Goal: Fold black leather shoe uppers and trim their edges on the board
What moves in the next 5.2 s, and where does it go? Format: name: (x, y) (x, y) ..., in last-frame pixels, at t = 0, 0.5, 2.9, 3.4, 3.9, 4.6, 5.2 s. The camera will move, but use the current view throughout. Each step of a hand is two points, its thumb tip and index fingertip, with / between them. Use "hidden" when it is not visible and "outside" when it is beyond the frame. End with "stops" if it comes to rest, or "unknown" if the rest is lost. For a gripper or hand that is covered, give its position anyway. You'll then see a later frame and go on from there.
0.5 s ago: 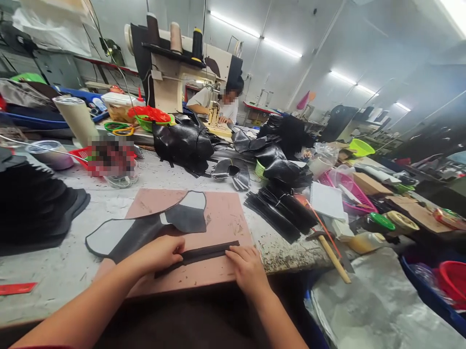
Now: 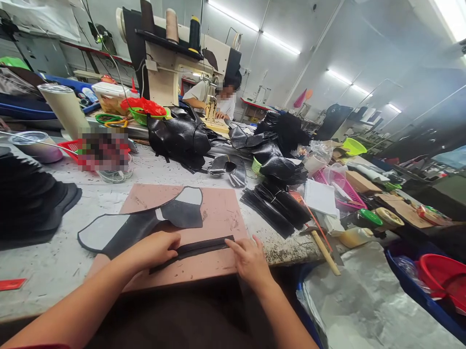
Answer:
black leather shoe upper: (144, 223) (144, 223) (192, 229) (194, 231) (191, 228) stops
black zipper strip: (198, 248) (196, 251) (186, 265) (186, 265) (181, 263) (180, 264) (189, 260)
left hand: (173, 252)/(172, 252) (173, 253)/(174, 252) (147, 289)/(156, 283) (152, 290)/(158, 285) (159, 284)/(157, 286) (172, 280)/(171, 264) (180, 290)/(180, 262)
right hand: (241, 253)/(227, 243) (228, 256)/(215, 246) (170, 255)/(172, 263) (171, 256)/(177, 253) (181, 249)/(186, 243) (185, 254)/(187, 257) (199, 249)/(198, 234)

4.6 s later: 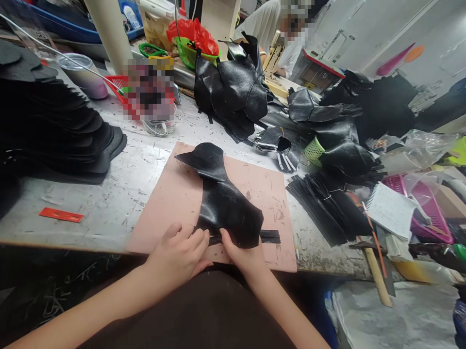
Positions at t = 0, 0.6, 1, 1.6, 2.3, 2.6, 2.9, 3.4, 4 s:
black zipper strip: (218, 238) (228, 238) (232, 236) (233, 236) (223, 236) (211, 235) (215, 236) (218, 239) (218, 239)
left hand: (210, 253)/(209, 235) (214, 262)/(217, 235) (218, 259)/(222, 234) (219, 257)/(224, 233) (229, 253)/(228, 248) (217, 227)/(214, 225) (221, 228)/(218, 225) (224, 231)/(217, 223) (230, 234)/(224, 224)
right hand: (224, 229)/(224, 231) (242, 231)/(242, 213) (244, 228)/(242, 211) (243, 223)/(241, 213) (239, 221)/(237, 211) (229, 229)/(226, 223) (230, 229)/(226, 236) (235, 231)/(228, 235) (239, 229)/(231, 233)

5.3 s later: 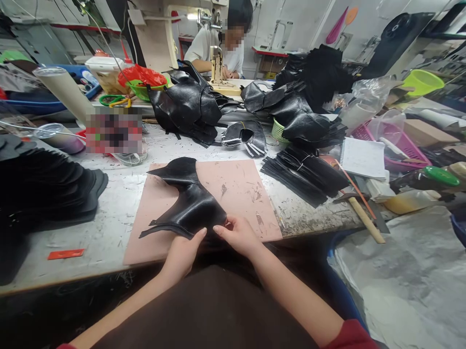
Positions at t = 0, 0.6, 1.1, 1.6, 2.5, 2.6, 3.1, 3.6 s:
black leather shoe upper: (191, 200) (191, 200) (192, 199) (194, 196) (201, 196) stops
black zipper strip: (194, 235) (193, 236) (191, 233) (195, 231) (232, 223) (230, 227) (224, 227) (221, 228)
thin silver marking pen: hidden hidden hidden hidden (310, 201) (267, 213) (245, 221) (242, 223)
left hand: (207, 228)/(207, 233) (216, 232)/(210, 230) (217, 231)/(210, 226) unknown
right hand: (215, 227)/(220, 232) (214, 227)/(218, 232) (221, 231)/(220, 235) (226, 219)/(230, 221) (288, 197)/(287, 202) (269, 206)/(263, 212) (236, 219)/(237, 228) (236, 220)/(237, 229)

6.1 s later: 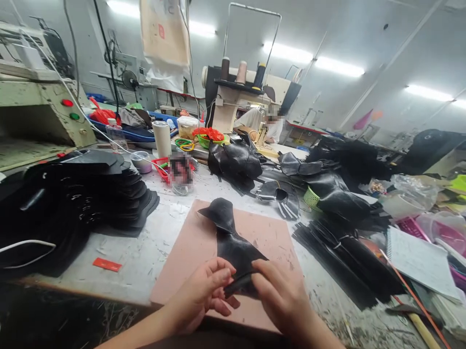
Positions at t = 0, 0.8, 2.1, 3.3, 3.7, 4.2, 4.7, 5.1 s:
black leather shoe upper: (233, 247) (224, 234) (245, 308) (245, 312) (247, 318) (250, 319) (252, 317) (254, 316)
narrow black leather strip: (242, 281) (168, 223) (224, 259) (227, 264) (227, 267) (228, 267) (236, 265) (244, 263)
left hand: (233, 269)/(230, 275) (136, 225)/(132, 219) (222, 266)/(226, 252) (222, 268)/(221, 255) (220, 271)/(222, 275) (222, 273)/(232, 276) (226, 269)/(230, 276) (235, 270)/(234, 277)
right hand: (263, 281)/(254, 283) (211, 212)/(205, 213) (229, 271)/(232, 279) (237, 275)/(244, 284) (234, 278)/(237, 281) (235, 274)/(232, 275) (244, 270)/(246, 274) (249, 271)/(253, 274)

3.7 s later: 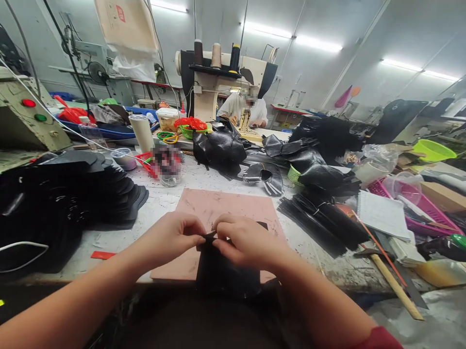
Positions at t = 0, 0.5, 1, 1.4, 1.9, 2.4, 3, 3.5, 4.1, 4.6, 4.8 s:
black leather shoe upper: (228, 271) (232, 272) (234, 271) (234, 270) (235, 267) (235, 266) (238, 265) (242, 266) stops
black zipper strip: (271, 290) (274, 292) (277, 293) (278, 292) (280, 288) (281, 289) (285, 287) (289, 286) stops
narrow black leather strip: (210, 237) (212, 237) (219, 235) (225, 232) (229, 220) (232, 219) (237, 223) (242, 221) (246, 212) (246, 214) (246, 217)
left hand: (203, 240)/(206, 243) (206, 242)/(216, 244) (209, 238)/(214, 244) (217, 238)/(217, 245) (222, 233)/(222, 239) (224, 233)/(221, 241) (229, 231)/(228, 235) (239, 228)/(235, 232) (238, 227)/(242, 227) stops
right hand: (216, 244)/(220, 247) (218, 241)/(216, 244) (226, 238)/(229, 241) (229, 237)/(233, 239) (235, 231)/(237, 238) (236, 232)/(239, 239) (246, 231)/(255, 234) (249, 230)/(258, 234) (250, 229)/(256, 236) (250, 232)/(250, 239) (250, 229)/(254, 238)

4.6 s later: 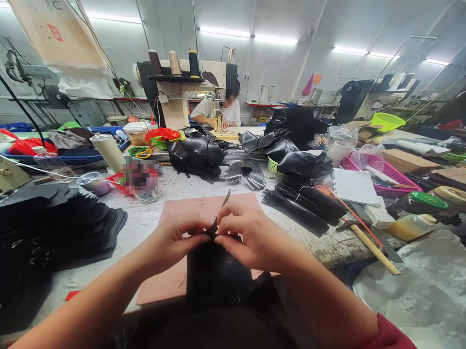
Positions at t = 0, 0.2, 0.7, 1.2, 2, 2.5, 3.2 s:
narrow black leather strip: (216, 221) (216, 224) (216, 224) (218, 225) (215, 223) (195, 239) (197, 237)
left hand: (209, 237)/(216, 235) (209, 235)/(215, 236) (209, 235)/(216, 237) (210, 228)/(210, 237) stops
right hand: (220, 239)/(221, 246) (220, 236)/(224, 244) (220, 233)/(224, 241) (226, 234)/(232, 238) (222, 228)/(228, 231) (220, 225)/(223, 229) (219, 226)/(224, 228)

